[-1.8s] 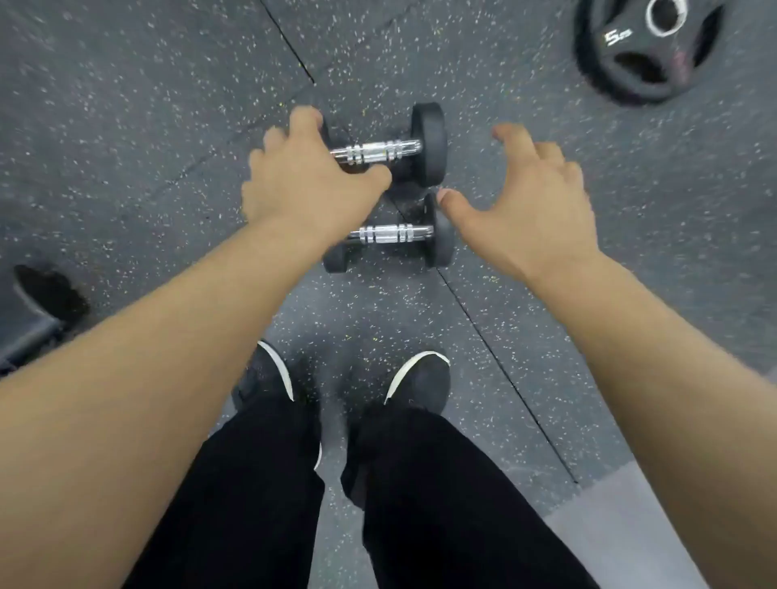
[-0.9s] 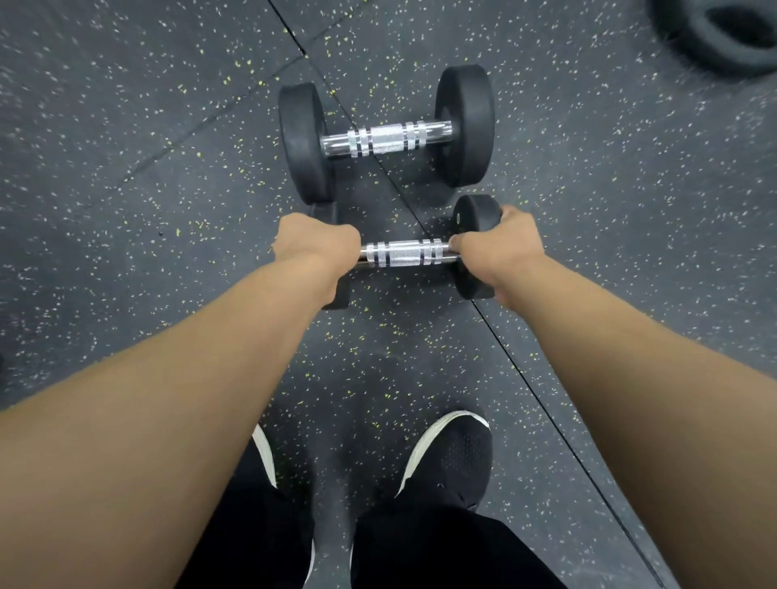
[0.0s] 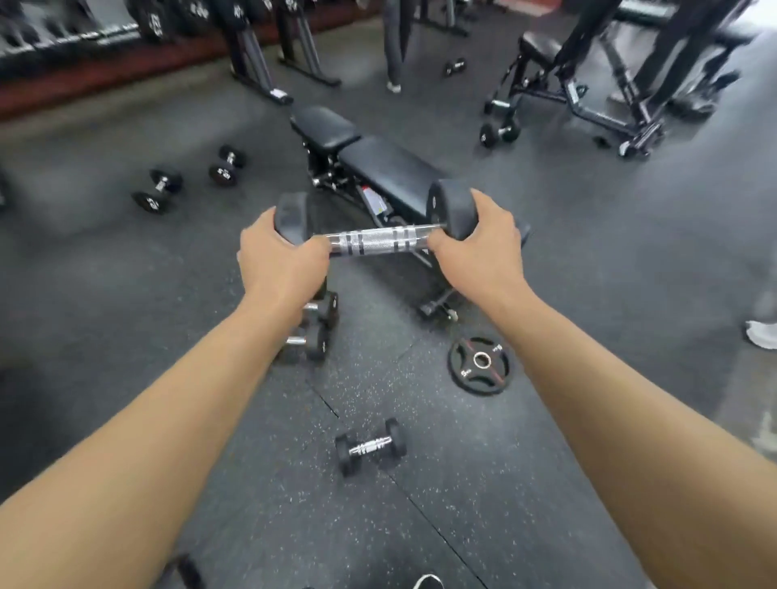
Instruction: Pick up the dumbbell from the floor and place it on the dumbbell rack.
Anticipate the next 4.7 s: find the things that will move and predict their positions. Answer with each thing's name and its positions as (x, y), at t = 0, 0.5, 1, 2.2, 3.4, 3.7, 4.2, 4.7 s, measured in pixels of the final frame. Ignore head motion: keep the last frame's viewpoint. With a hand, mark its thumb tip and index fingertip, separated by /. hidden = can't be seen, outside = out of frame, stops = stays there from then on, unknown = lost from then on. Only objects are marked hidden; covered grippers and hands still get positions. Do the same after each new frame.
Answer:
small black dumbbell with chrome handle: (378, 240) hidden hidden outside outside outside outside outside

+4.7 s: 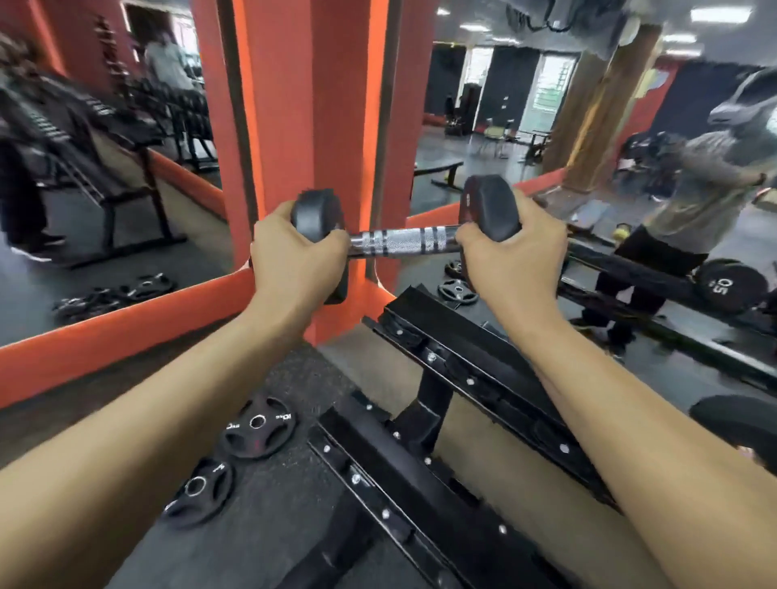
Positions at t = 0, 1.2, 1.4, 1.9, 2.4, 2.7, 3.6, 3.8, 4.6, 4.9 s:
small black dumbbell with chrome handle: (404, 242) (360, 424) (356, 426) (349, 418) (349, 418) (349, 418) hidden hidden hidden hidden
left hand: (338, 232)/(329, 227) (339, 440)/(331, 442) (337, 440)/(329, 443) (328, 412)/(306, 408) (299, 348)/(291, 340) (247, 279)/(240, 265) unknown
right hand: (470, 230)/(483, 235) (379, 409)/(381, 402) (374, 412)/(373, 405) (353, 398)/(355, 380) (326, 328)/(327, 316) (285, 251)/(283, 230) unknown

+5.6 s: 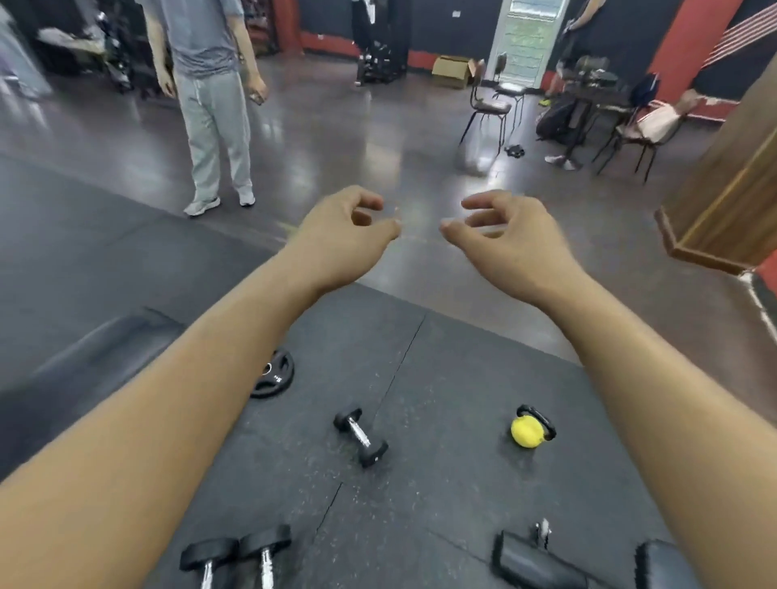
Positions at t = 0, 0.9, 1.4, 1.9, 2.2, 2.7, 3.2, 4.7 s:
medium black dumbbell with chrome handle: (359, 436) (359, 436) (359, 436) (359, 436) (353, 427) (262, 299) outside hidden
left hand: (399, 214)/(390, 201) (302, 294)/(292, 296) (344, 401)/(331, 414) (367, 445)/(368, 456) (358, 439)/(353, 445) (267, 321)/(253, 326) (16, 18)/outside unknown
right hand: (443, 214)/(455, 203) (318, 286)/(314, 278) (347, 390)/(338, 381) (347, 422)/(339, 417) (347, 407)/(339, 403) (266, 268)/(252, 258) outside unknown

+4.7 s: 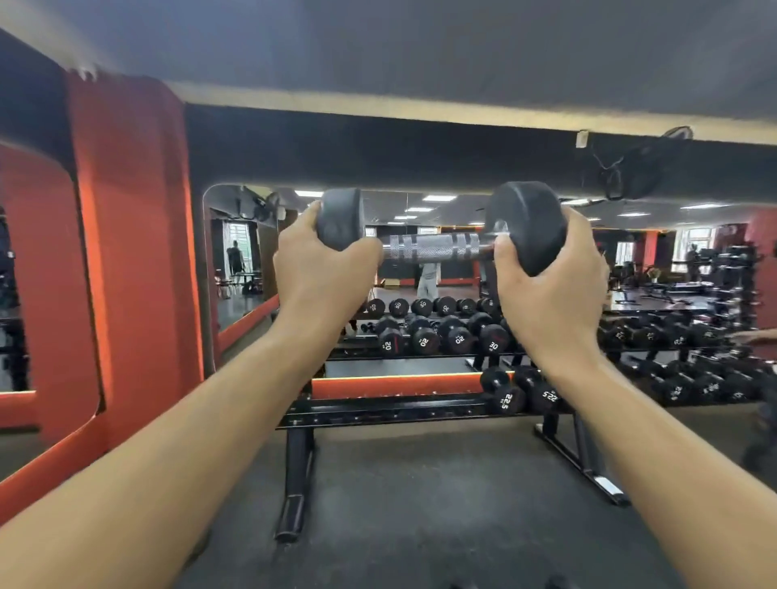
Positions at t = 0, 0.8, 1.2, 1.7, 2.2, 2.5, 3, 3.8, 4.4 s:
medium black dumbbell with chrome handle: (432, 248) (378, 253) (372, 263) (359, 264) (341, 280) (331, 301) (316, 348) (319, 393) (314, 394)
left hand: (369, 256)/(361, 239) (357, 255)/(353, 249) (355, 264)/(354, 259) (346, 266)/(342, 264) (332, 283)/(332, 280) (325, 303)/(321, 302) (312, 355)/(309, 353) (317, 401)/(313, 402) (304, 399)/(296, 403)
right hand: (503, 237)/(533, 220) (401, 249)/(412, 240) (388, 260)/(396, 253) (372, 259)/(377, 254) (351, 274)/(351, 271) (339, 294)/(337, 292) (319, 341)/(315, 338) (319, 386)/(315, 384) (311, 386)/(305, 382)

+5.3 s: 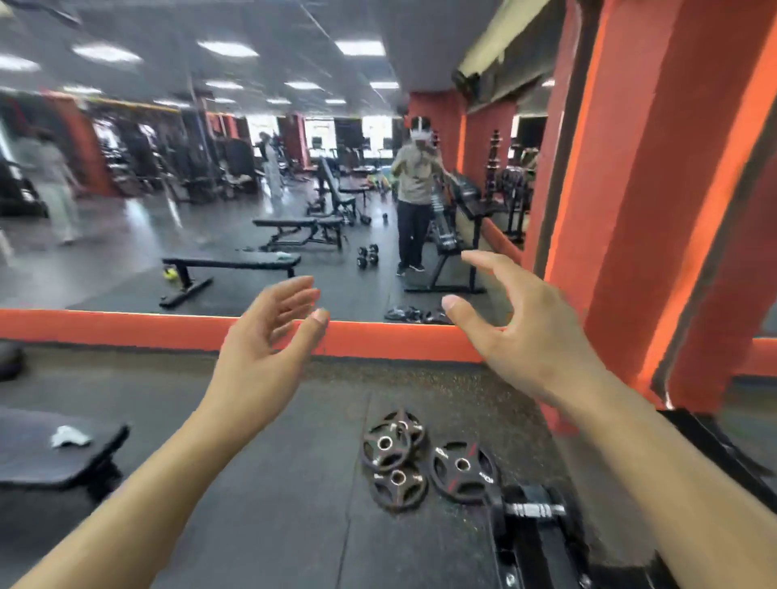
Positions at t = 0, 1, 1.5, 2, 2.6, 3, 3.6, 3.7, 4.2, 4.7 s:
left hand: (325, 315)/(321, 280) outside outside outside outside unknown
right hand: (448, 299)/(457, 252) outside outside outside outside unknown

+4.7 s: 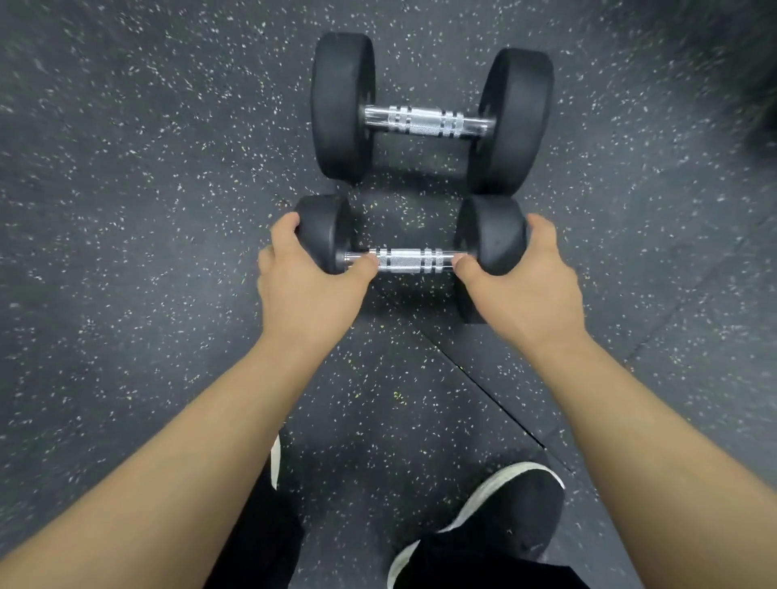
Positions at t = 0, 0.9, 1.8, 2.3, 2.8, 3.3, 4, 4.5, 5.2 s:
large black dumbbell with chrome handle: (407, 260) (424, 235) hidden hidden hidden hidden hidden hidden hidden
left hand: (373, 252)/(296, 210) (296, 232)/(269, 168) unknown
right hand: (463, 252)/(525, 213) (563, 235)/(640, 104) unknown

